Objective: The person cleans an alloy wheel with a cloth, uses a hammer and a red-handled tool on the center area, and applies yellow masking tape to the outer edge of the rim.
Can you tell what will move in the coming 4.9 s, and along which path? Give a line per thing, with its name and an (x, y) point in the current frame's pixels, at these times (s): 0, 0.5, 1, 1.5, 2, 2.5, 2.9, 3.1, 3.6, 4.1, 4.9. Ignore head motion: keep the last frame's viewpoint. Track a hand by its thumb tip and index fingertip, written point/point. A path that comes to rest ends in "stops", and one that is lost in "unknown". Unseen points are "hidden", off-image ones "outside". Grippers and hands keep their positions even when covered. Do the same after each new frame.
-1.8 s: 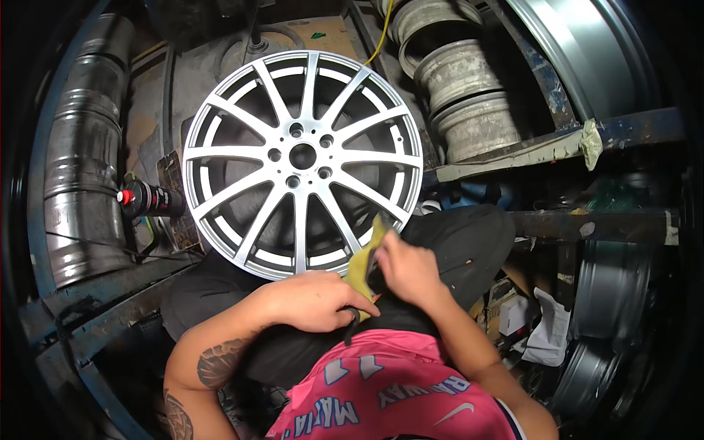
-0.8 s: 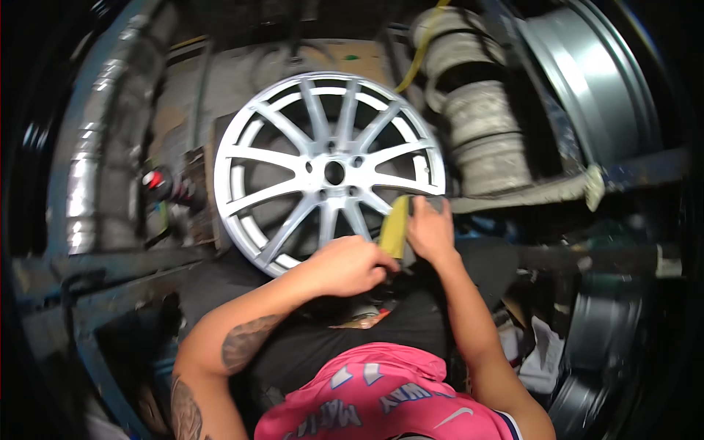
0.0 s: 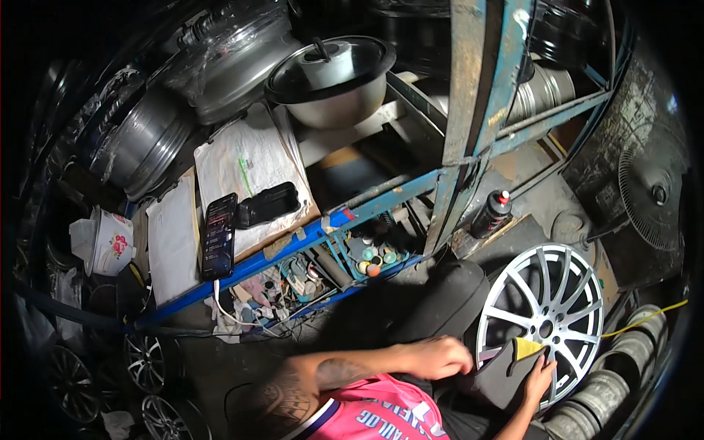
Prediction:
yellow and grey microfiber cloth: (512, 368) (517, 373) (512, 372) (514, 374) (514, 379) (502, 384) (521, 386) (523, 384) (542, 389) (549, 379) (578, 342)
left hand: (459, 368)/(463, 371) (463, 315)/(468, 318) (466, 317)/(470, 318) (475, 317)/(479, 319) (472, 314)/(478, 317) (450, 298)/(459, 304) (458, 299)/(465, 304) (471, 295)/(477, 301) (591, 272)/(594, 279) (587, 300)/(589, 304) (592, 282)/(595, 287)
right hand: (544, 356)/(546, 362) (539, 379)/(547, 383) (539, 360)/(548, 363) (535, 385)/(546, 382) (533, 386)/(548, 388) (517, 404)/(520, 406) (557, 380)/(559, 383) (552, 378)/(556, 381) (563, 374)/(577, 370) (569, 360)/(575, 361) (583, 326)/(588, 322)

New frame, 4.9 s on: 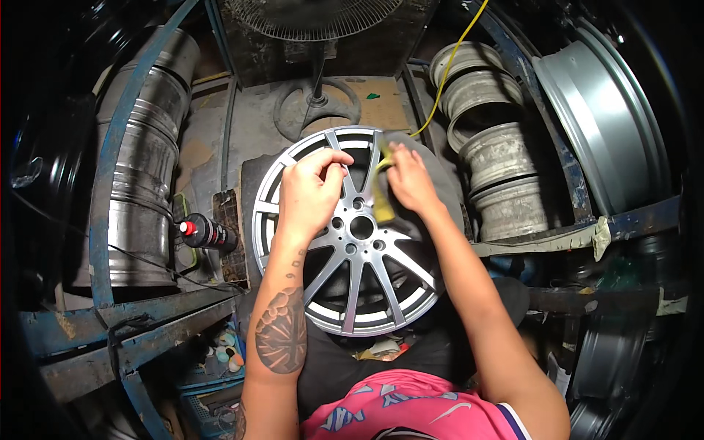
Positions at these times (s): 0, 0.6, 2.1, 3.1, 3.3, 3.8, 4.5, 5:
yellow and grey microfiber cloth: (407, 181) (406, 180) (262, 164) (361, 132) (421, 158) (268, 155) (295, 139) (316, 135)
left hand: (329, 166)/(340, 160) (403, 245)/(403, 242) (385, 189)/(387, 188) (393, 207)/(393, 204) (404, 217)/(404, 213) (379, 221)/(372, 220) (390, 213)/(394, 210) (398, 213)/(401, 210)
right hand: (392, 168)/(392, 157) (385, 177)/(380, 162) (257, 184)/(265, 172) (362, 131)/(379, 138) (422, 152)/(425, 160) (274, 157)/(288, 153) (291, 139)/(304, 142) (303, 144)/(310, 143)

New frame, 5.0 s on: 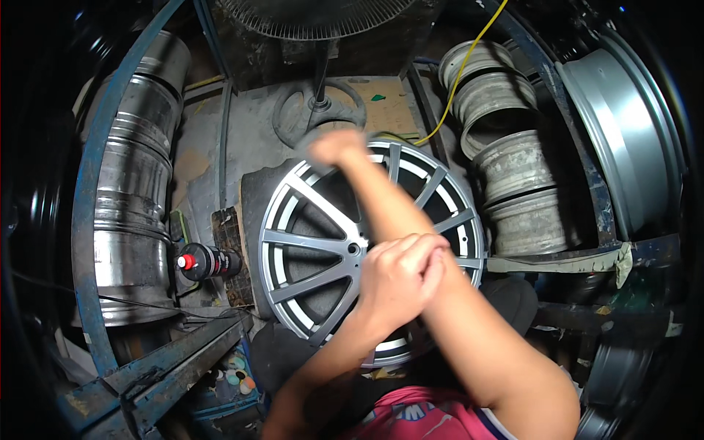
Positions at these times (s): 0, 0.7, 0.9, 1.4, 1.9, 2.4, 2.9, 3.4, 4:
silver multi-spoke alloy wheel: (372, 251) (372, 251) (372, 255) (347, 248) (376, 245) stops
yellow and grey microfiber cloth: (330, 143) (426, 164) (428, 171) (407, 329) (411, 377) (449, 326) (434, 317) (428, 412) (437, 392)
left hand: (437, 250)/(439, 245) (326, 297)/(309, 303) (301, 277)/(314, 287) (342, 176)/(332, 178) (362, 255)/(367, 240) (308, 301)/(307, 278) (275, 290)/(273, 264) (414, 302)/(420, 283) (381, 366)/(413, 331)
right hand: (316, 154)/(323, 152) (434, 151)/(434, 163) (432, 160)/(433, 171) (420, 329)/(404, 347) (430, 378)/(430, 386) (448, 346)/(450, 321) (437, 352)/(440, 324) (466, 424)/(454, 416) (512, 403)/(518, 404)

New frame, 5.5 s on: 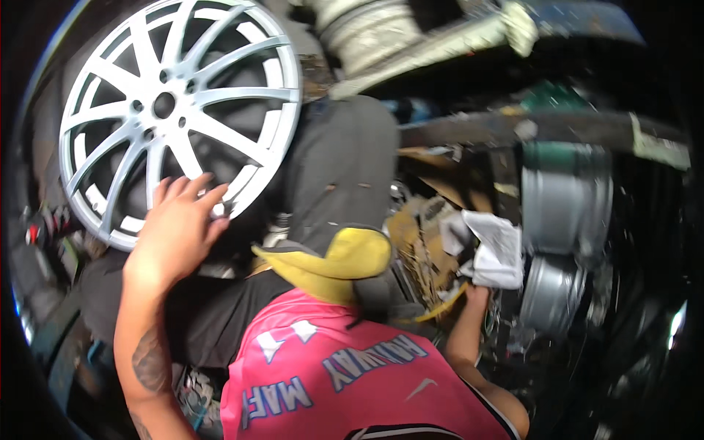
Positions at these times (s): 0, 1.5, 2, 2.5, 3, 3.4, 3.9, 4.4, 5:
red air polisher with black handle: hidden (296, 200) (307, 187) (282, 213) (256, 251) (439, 223) (451, 240) hidden hidden
left hand: (217, 223)/(221, 188) (206, 165)/(203, 149) (206, 165)/(204, 144) (201, 166)/(197, 145) (200, 157)/(202, 135) (258, 211)/(247, 170) (243, 228)/(232, 196) (242, 223)/(228, 201) (209, 187)/(194, 151)
right hand: (485, 267)/(484, 264) (288, 208)/(298, 229) (298, 190)/(304, 215) (269, 227)/(284, 245) (262, 285)/(270, 289) (401, 248)/(417, 221) (432, 242)/(447, 246) (463, 226)/(461, 231) (468, 231)/(462, 237)

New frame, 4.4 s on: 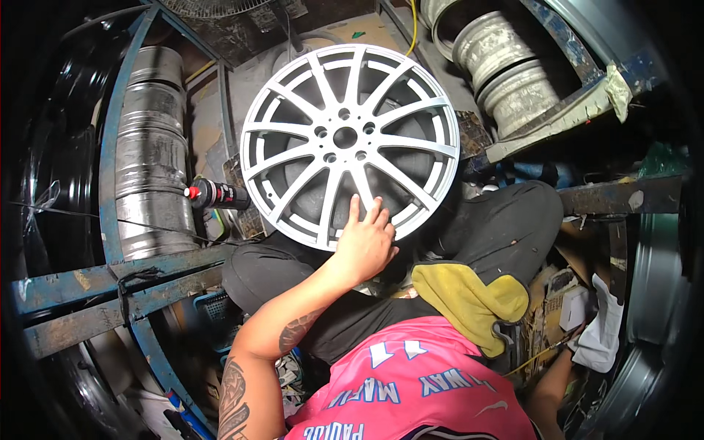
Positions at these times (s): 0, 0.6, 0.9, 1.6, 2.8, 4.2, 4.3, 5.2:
silver multi-spoke alloy wheel: (347, 142) (347, 142) (347, 142) (347, 142) (347, 142) (351, 139) (344, 149) (322, 80)
yellow and grey microfiber cloth: (471, 301) (471, 301) (471, 301) (399, 198) (447, 179) (444, 163) (444, 164) (429, 71)
left hand: (393, 250)/(385, 229) (372, 213)/(364, 182) (361, 212)/(335, 175) (332, 208)/(335, 186) (310, 198)/(285, 175) (251, 171)/(265, 182) (235, 180)/(254, 180) (220, 29)/(213, 45)
right hand: (583, 301)/(581, 306) (587, 307)/(580, 313) (505, 316)/(495, 296) (409, 181)/(399, 176) (435, 146)/(440, 124) (443, 132)/(441, 134) (446, 132)/(442, 132) (461, 40)/(453, 32)

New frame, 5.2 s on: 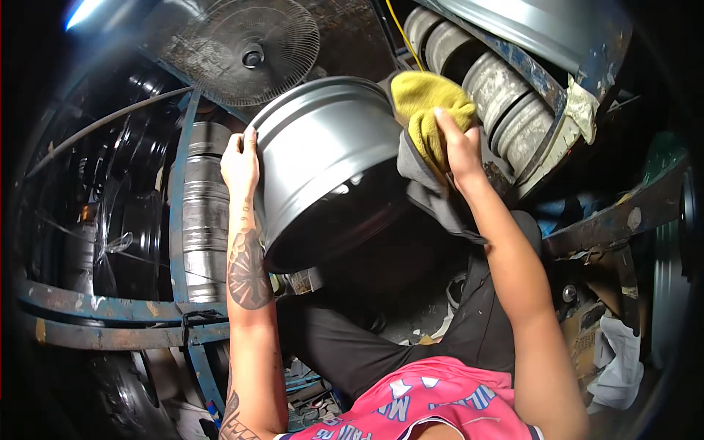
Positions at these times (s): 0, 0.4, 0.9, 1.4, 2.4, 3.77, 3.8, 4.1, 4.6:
silver multi-spoke alloy wheel: (333, 170) (312, 193) (335, 177) (304, 186) (323, 185) (361, 257) (362, 252) (364, 227) (362, 220)
yellow and grey microfiber cloth: (431, 137) (411, 136) (309, 240) (432, 176) (456, 159) (449, 170) (453, 165) (450, 151) (392, 176)
left hand: (251, 130)/(249, 141) (227, 148)/(221, 160) (252, 123)/(247, 135) (206, 149)/(208, 159) (241, 132)/(232, 147) (247, 274)/(268, 258) (247, 273)/(268, 257) (269, 263)/(278, 252) (331, 228)/(335, 212)
right hand: (438, 110)/(433, 101) (396, 121)/(422, 93) (301, 240)/(290, 227) (422, 173)/(413, 170) (444, 165)/(438, 160) (455, 153)/(440, 153) (460, 146)/(444, 148) (462, 138)/(450, 139) (407, 175)/(395, 163)

